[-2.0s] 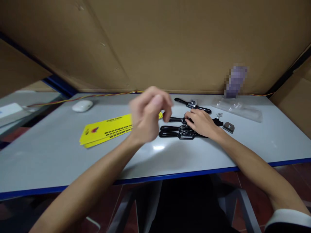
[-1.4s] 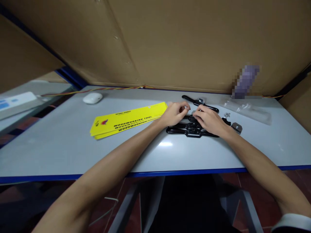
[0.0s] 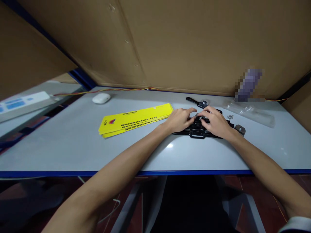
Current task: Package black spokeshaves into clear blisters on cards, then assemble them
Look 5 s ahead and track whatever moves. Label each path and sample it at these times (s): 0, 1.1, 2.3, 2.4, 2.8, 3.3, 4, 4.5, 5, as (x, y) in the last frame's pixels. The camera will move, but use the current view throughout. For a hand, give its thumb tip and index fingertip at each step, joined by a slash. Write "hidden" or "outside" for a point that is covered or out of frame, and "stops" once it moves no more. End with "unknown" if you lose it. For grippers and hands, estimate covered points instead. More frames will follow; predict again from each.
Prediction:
left hand: (194, 117)/(196, 112) (196, 118)/(197, 116) (196, 118)/(196, 117) (196, 118)/(196, 117) (196, 119)/(195, 118) (197, 119)/(196, 119) (206, 129)/(208, 110) (209, 139)/(211, 124) (207, 136)/(208, 122)
right hand: (202, 119)/(196, 117) (202, 118)/(196, 121) (204, 118)/(194, 119) (206, 117)/(196, 117) (233, 111)/(225, 111) (226, 106)/(223, 106) (217, 113)/(219, 116) (242, 125)/(245, 130) (242, 126)/(239, 125)

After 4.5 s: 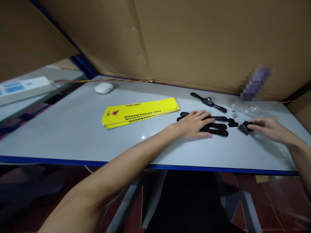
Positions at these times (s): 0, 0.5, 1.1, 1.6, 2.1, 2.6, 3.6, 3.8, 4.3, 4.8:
black cap iron: (247, 124) (245, 125) (245, 125) (233, 123) (230, 120) (228, 118) (228, 120) (228, 121) (232, 121) (232, 120)
right hand: (246, 125)/(249, 130) (246, 126)/(242, 125) (244, 127)/(244, 124) (231, 125)/(229, 123) (229, 122)/(227, 120) (228, 120)/(224, 118) (227, 122)/(224, 120) (227, 122)/(225, 121) (231, 121)/(227, 122) (230, 123)/(227, 119)

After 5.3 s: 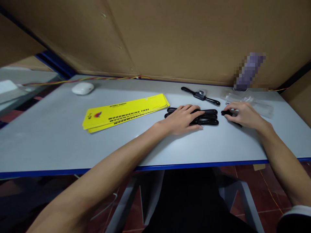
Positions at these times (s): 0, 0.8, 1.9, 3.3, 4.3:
black spokeshave: (200, 95) (200, 95) (201, 95) (192, 105) (193, 106)
left hand: (203, 128)/(205, 113) (203, 128)/(205, 114) (203, 125)/(205, 113) (187, 106)/(190, 106) (186, 108)/(190, 107)
right hand: (226, 115)/(223, 114) (237, 123)/(237, 115) (213, 99)/(213, 102) (196, 105)/(191, 103) (201, 103)/(197, 106)

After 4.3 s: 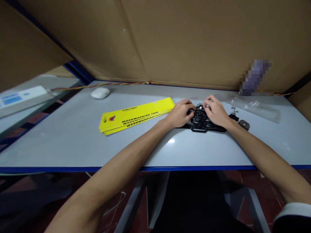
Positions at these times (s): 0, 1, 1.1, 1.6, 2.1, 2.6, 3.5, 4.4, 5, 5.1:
right hand: (207, 107)/(203, 109) (208, 108)/(198, 99) (207, 108)/(199, 103) (207, 108)/(201, 108) (206, 107)/(203, 111) (206, 106)/(200, 110) (202, 110)/(195, 109) (203, 110)/(196, 107) (204, 109)/(197, 112) (204, 108)/(197, 111)

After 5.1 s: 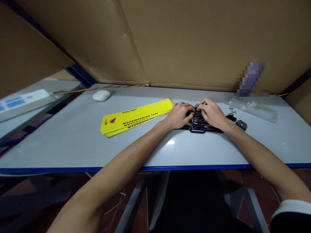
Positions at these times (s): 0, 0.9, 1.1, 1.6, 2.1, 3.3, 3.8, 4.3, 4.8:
black cap iron: hidden hidden hidden hidden (203, 106) (243, 120) (235, 118) (231, 117) (230, 118)
flat steel blade: hidden hidden (199, 106) (199, 106) (202, 103) (240, 123) stops
right hand: (202, 109)/(196, 112) (201, 109)/(193, 111) (210, 103)/(201, 103) (214, 98)/(213, 100) (201, 110)/(196, 104) (244, 122)/(243, 119) (235, 117)/(233, 115) (231, 115)/(228, 115) (239, 125)/(235, 119)

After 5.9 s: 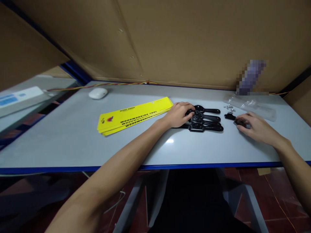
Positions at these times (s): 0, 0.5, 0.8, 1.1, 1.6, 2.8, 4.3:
flat steel blade: (241, 122) (240, 123) (240, 123) (240, 123) (240, 123) (239, 122) (197, 120)
left hand: (193, 112)/(195, 111) (193, 112)/(195, 111) (193, 110)/(194, 112) (193, 108)/(192, 111) (204, 127)/(204, 114) (193, 114)/(194, 113) (192, 119)/(186, 123)
right hand: (238, 126)/(234, 122) (238, 109)/(238, 110) (236, 96)/(237, 99) (234, 105)/(235, 108) (226, 118)/(226, 114) (239, 123)/(242, 122) (197, 119)/(199, 117)

